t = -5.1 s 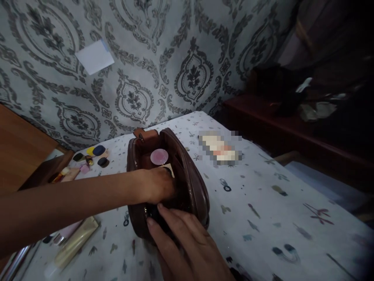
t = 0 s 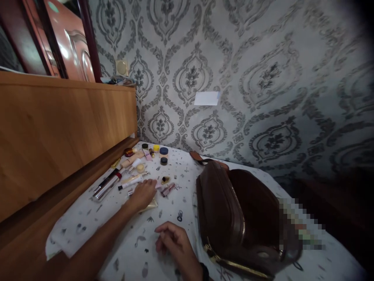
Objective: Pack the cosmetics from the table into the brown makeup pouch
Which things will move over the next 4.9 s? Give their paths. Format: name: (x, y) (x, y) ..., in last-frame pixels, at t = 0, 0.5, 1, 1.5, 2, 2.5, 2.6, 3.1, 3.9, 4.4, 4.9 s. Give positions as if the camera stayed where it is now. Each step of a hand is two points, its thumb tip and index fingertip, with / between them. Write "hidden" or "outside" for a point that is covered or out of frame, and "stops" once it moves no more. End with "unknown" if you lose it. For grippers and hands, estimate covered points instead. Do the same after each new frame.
slim beige tube with silver cap: (133, 180) (133, 180) (133, 180) (133, 180) (133, 180) (133, 180) (133, 180) (140, 175) (164, 193) (166, 207) (168, 204)
left hand: (154, 190)/(156, 186) (155, 192)/(157, 186) (150, 187)/(152, 184) (173, 181)/(173, 182) (150, 167)/(153, 164) (130, 178)/(134, 176) (130, 180)/(134, 177) (140, 178)/(138, 177) (160, 182)/(160, 168) (158, 181)/(160, 182) (156, 182)/(159, 182)
right hand: (161, 229)/(156, 234) (159, 227)/(155, 232) (160, 226)/(156, 233) (162, 228)/(158, 233) (162, 226)/(157, 231) (162, 226)/(157, 231) (162, 226)/(157, 231) (161, 226)/(157, 231) (173, 217)/(162, 217) (171, 217)/(165, 225) (177, 212)/(167, 219)

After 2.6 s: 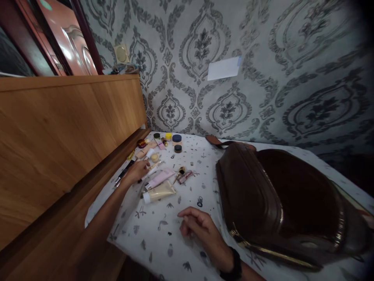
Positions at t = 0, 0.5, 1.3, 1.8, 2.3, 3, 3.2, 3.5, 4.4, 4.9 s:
slim beige tube with silver cap: (152, 167) (155, 165) (181, 181) (184, 195) (186, 193) (182, 190) (181, 190) (181, 190) (193, 181) (337, 168)
left hand: (146, 170)/(150, 167) (155, 168)/(154, 167) (176, 170)/(175, 156) (174, 169)/(176, 170) (172, 171)/(175, 170) (170, 170)/(172, 171) (170, 170)/(172, 171) (170, 170)/(172, 171) (175, 158)/(172, 157) (274, 135)/(268, 134)
right hand: (183, 214)/(178, 218) (182, 214)/(178, 218) (194, 205)/(182, 205) (191, 205)/(186, 212) (198, 200)/(187, 207) (193, 205)/(188, 204) (191, 207)/(187, 204) (188, 209)/(188, 203) (193, 215)/(191, 206) (195, 216)/(188, 208)

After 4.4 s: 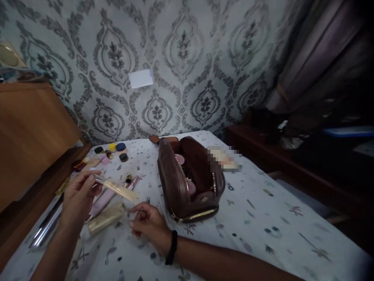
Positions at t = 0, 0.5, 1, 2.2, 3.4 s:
slim beige tube with silver cap: (119, 190) (179, 147) (195, 147) hidden (194, 155)
left hand: (97, 174)/(99, 173) (156, 132)/(156, 131) (190, 133)/(188, 135) (195, 147)/(192, 147) (168, 148)/(174, 147)
right hand: (127, 223)/(132, 214) (129, 224)/(131, 217) (127, 223)/(131, 219) stops

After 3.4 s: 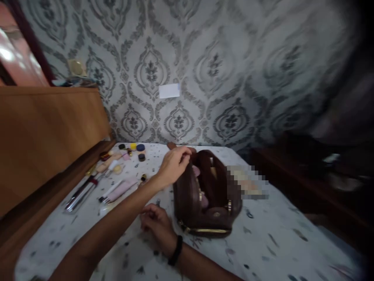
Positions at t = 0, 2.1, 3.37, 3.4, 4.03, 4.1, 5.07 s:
black tube with silver cap: (78, 187) (84, 188) (133, 203) (133, 202) (130, 199) stops
left hand: (187, 156)/(192, 156) (86, 191)/(81, 195) (123, 184)/(124, 185) (123, 184)/(124, 185) (118, 184)/(119, 182) (118, 184)/(120, 182) (116, 182)/(116, 180)
right hand: (137, 216)/(139, 214) (135, 216)/(136, 217) (143, 209)/(145, 202) (143, 209)/(145, 202) (146, 203)/(146, 202) (145, 205)/(147, 202) (146, 212)/(148, 204)

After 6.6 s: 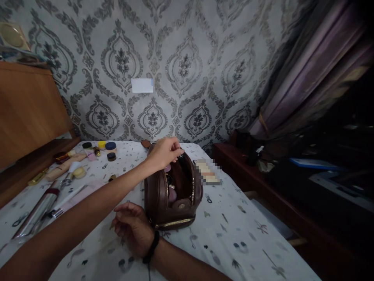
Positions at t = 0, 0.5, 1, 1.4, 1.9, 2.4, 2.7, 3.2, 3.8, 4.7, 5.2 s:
left hand: (182, 152)/(179, 152) (183, 157)/(181, 157) (183, 160)/(181, 159) (183, 162)/(182, 158) (181, 162)/(183, 157) (178, 159)/(182, 156) (174, 158)/(181, 157) (174, 158)/(182, 155) (175, 155)/(181, 154) (124, 182)/(130, 185) (57, 200)/(63, 192)

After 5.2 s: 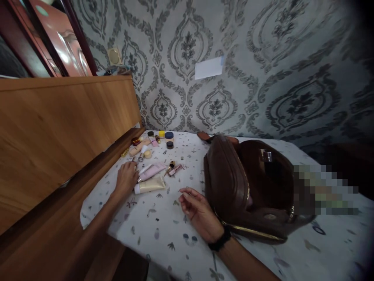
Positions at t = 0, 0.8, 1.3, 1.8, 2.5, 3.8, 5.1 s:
white tube with silver cap: (143, 150) (143, 150) (143, 150) (143, 150) (144, 149) (181, 179) (180, 183)
left hand: (138, 171)/(141, 167) (130, 170)/(133, 165) (147, 156)/(151, 153) (155, 158)/(157, 154) (145, 157)/(141, 152) (174, 165)/(176, 163) (171, 170)/(171, 167)
right hand: (182, 193)/(180, 191) (182, 192)/(180, 191) (183, 192)/(180, 190) (183, 192)/(181, 191) (184, 192)/(181, 191) (192, 185)/(186, 189) (188, 190)/(185, 187)

